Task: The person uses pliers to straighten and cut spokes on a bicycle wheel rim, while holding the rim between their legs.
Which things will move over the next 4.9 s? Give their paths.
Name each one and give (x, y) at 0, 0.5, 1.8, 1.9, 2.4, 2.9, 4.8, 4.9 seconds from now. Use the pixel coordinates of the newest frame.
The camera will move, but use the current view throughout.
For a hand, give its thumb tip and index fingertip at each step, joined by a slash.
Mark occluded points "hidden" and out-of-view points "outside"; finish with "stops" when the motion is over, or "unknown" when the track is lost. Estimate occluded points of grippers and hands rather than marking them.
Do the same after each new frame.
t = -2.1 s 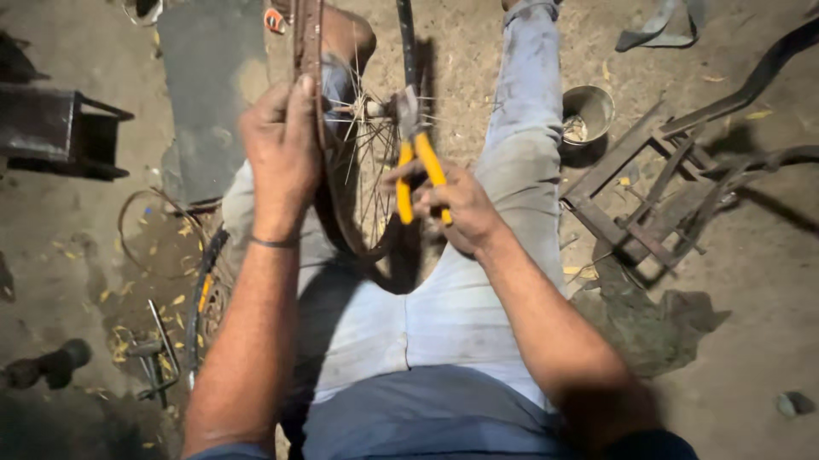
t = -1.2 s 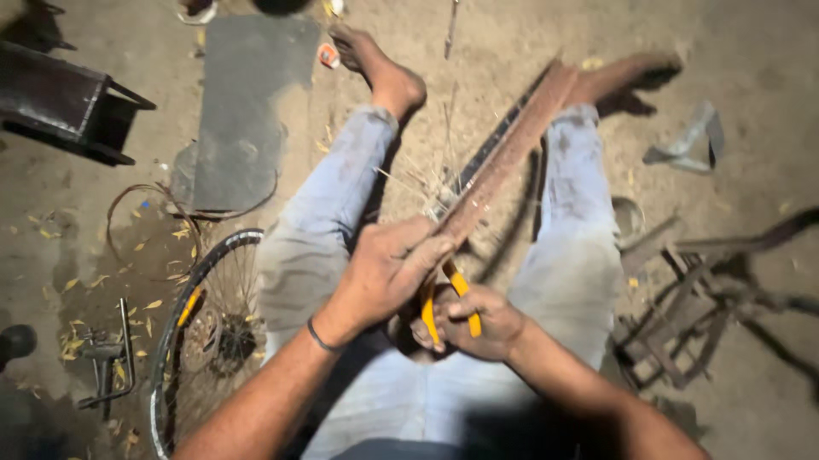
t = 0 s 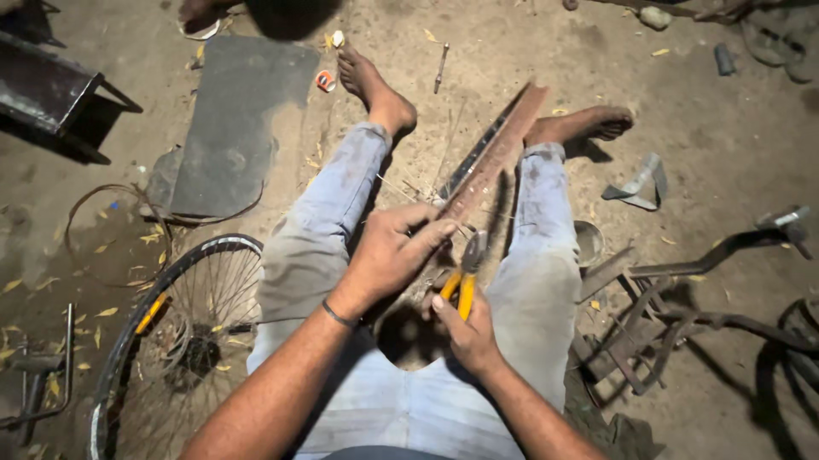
yellow-handled pliers: (466, 273) (431, 256) (395, 249) (388, 247) (376, 251) (375, 253) hidden (651, 285)
rusty bicycle wheel rim with hub and cut spokes: (476, 185) (481, 215) (488, 217) (491, 215) (510, 230) (511, 231) (532, 226) (534, 223)
left hand: (451, 225)/(440, 234) (445, 219)/(439, 233) (448, 236)/(431, 232) (449, 235)/(426, 239) (439, 236)/(416, 243) (442, 235)/(420, 240) (501, 263)/(481, 262) (503, 263)/(482, 262)
right hand: (440, 296)/(439, 286) (460, 271)/(488, 244) (476, 264)/(506, 238) (473, 265)/(499, 240) (466, 263)/(481, 240) (462, 263)/(479, 237) unknown

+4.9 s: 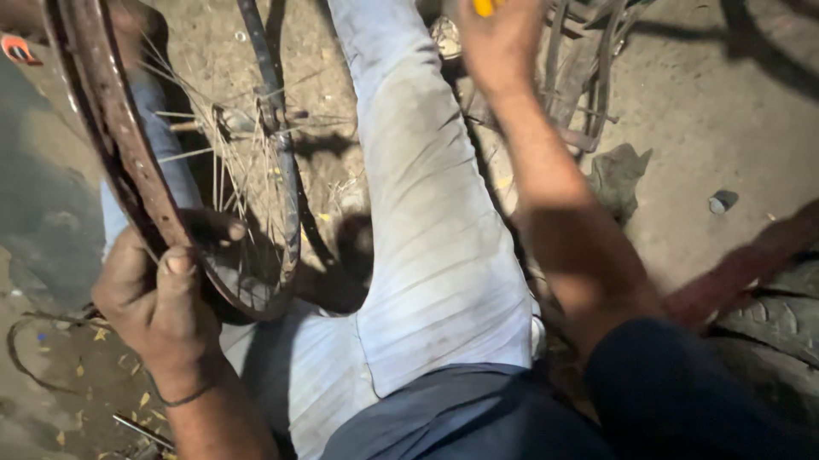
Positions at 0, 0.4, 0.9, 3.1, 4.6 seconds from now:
yellow-handled pliers: (484, 8) (675, 131) (563, 187) (555, 196) (569, 190)
rusty bicycle wheel rim with hub and cut spokes: (192, 134) (229, 122) (243, 112) (250, 94) (275, 109)
left hand: (176, 246)/(201, 232) (147, 227)/(161, 219) (175, 193)/(174, 200) (176, 178)/(171, 183) (219, 196)/(206, 210)
right hand: outside (646, 124)/(663, 125) (584, 114)/(585, 118) (563, 94)/(570, 75) (547, 193)/(580, 198)

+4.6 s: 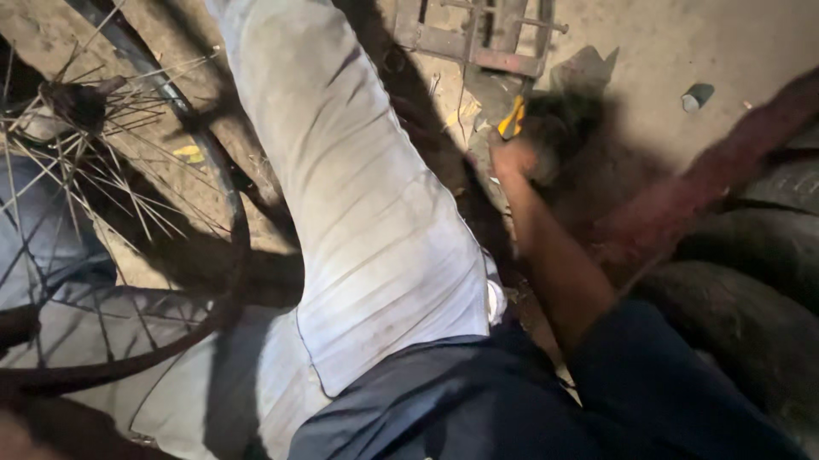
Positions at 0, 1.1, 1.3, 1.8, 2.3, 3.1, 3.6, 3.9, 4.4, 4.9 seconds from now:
yellow-handled pliers: (514, 115) (211, 245) (153, 347) (149, 335) (177, 313) (211, 132) (144, 243) (80, 295) (93, 350) (139, 274)
rusty bicycle wheel rim with hub and cut spokes: (70, 141) outside outside outside outside outside outside outside outside outside
left hand: (22, 295)/(30, 300) outside outside outside outside outside outside outside outside outside
right hand: (491, 123)/(528, 121) (227, 291)/(234, 291) (189, 373)/(181, 363) (177, 364)/(166, 358) (188, 340)/(197, 345) (185, 196)/(188, 194) (157, 285)/(156, 258) (133, 337)/(115, 312) (149, 384)/(136, 360) (126, 329)/(113, 304)

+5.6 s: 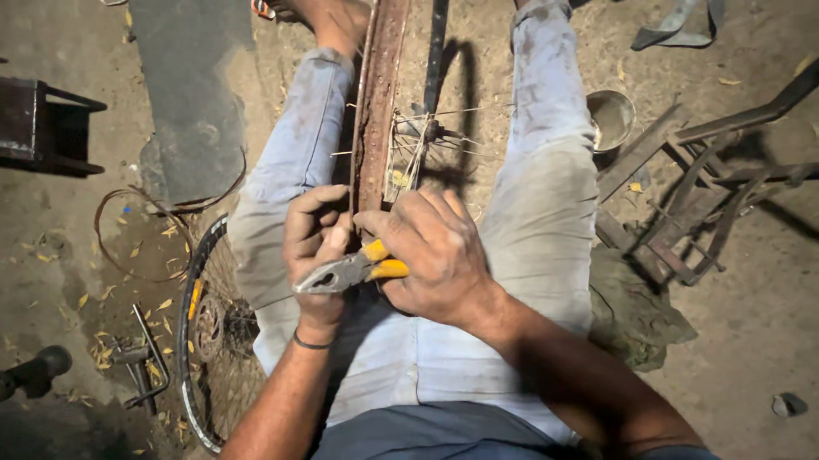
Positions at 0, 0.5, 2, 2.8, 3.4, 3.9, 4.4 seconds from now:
yellow-handled pliers: (358, 266) (434, 292) (412, 242) (401, 244) (409, 251) (424, 248) (486, 207)
rusty bicycle wheel rim with hub and cut spokes: (397, 128) (399, 127) (393, 144) (386, 142) (417, 138) (424, 133) (393, 131)
left hand: (345, 226)/(336, 192) (356, 233)/(358, 205) (348, 199)/(345, 186) (347, 204)/(342, 180) (372, 223)/(366, 195) (379, 233)/(377, 208) (376, 230)/(376, 220)
right hand: (387, 264)/(367, 219) (422, 240)/(439, 235) (424, 272)/(412, 265) (418, 272)/(400, 268) (408, 279)/(397, 284) (411, 257)/(399, 242) (447, 224)/(448, 209)

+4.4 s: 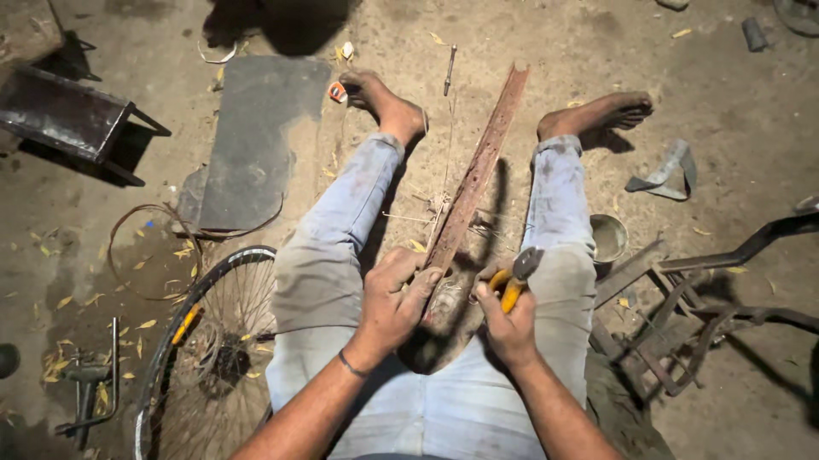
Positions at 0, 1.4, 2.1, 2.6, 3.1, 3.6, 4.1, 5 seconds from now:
yellow-handled pliers: (514, 280) (461, 291) (480, 256) (451, 283) (449, 288) (455, 284) (461, 267) (510, 293)
rusty bicycle wheel rim with hub and cut spokes: (470, 198) (472, 216) (469, 210) (466, 204) (466, 197) (463, 202) (459, 198) (448, 212)
left hand: (436, 271)/(435, 264) (429, 271)/(421, 266) (427, 267)/(419, 261) (421, 268)/(415, 261) (420, 267)/(415, 262) (420, 271)/(411, 267) (419, 268)/(409, 265) (423, 272)/(417, 264)
right hand: (479, 287)/(480, 275) (468, 300)/(452, 292) (467, 295)/(473, 261) (460, 297)/(446, 301) (451, 304)/(442, 306) (454, 300)/(450, 285) (463, 298)/(452, 296) (477, 293)/(483, 280)

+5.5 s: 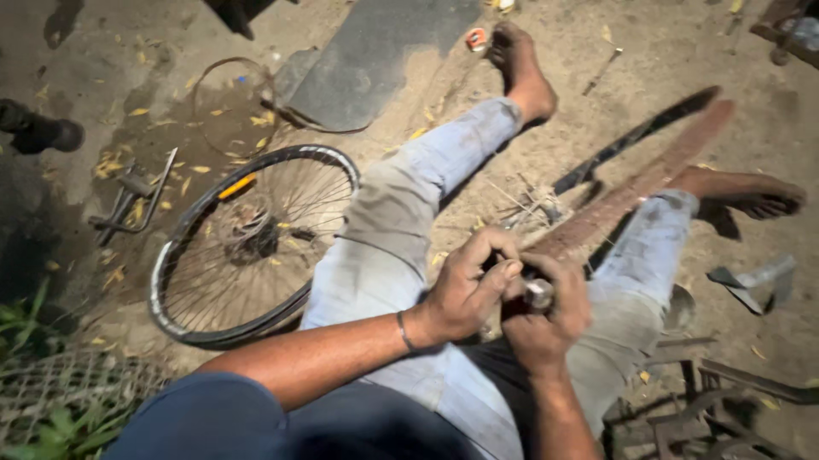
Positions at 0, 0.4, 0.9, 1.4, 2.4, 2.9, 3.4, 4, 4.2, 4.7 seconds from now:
yellow-handled pliers: (535, 294) (619, 335) (747, 373) (547, 316) (512, 302) (519, 307) (513, 302) (510, 315) (520, 313) (523, 293)
rusty bicycle wheel rim with hub and cut spokes: (595, 204) (587, 228) (572, 208) (623, 203) (624, 208) (635, 226) (626, 218) (625, 230) (624, 226) (621, 220)
left hand: (511, 266)/(511, 260) (526, 294)/(543, 266) (509, 255)/(496, 257) (560, 241)/(547, 247) (539, 238)/(539, 238) (531, 264)/(526, 265) (531, 264)/(524, 264) (541, 279)/(524, 281) (545, 278)/(529, 278) (546, 270)/(529, 274)
right hand: (514, 273)/(527, 261) (578, 295)/(593, 302) (720, 348)/(755, 357) (529, 325)/(529, 313) (503, 343)/(481, 305) (517, 344)/(483, 303) (503, 324)/(485, 317) (496, 326)/(477, 314) (493, 322)/(481, 324) (505, 293)/(501, 300)

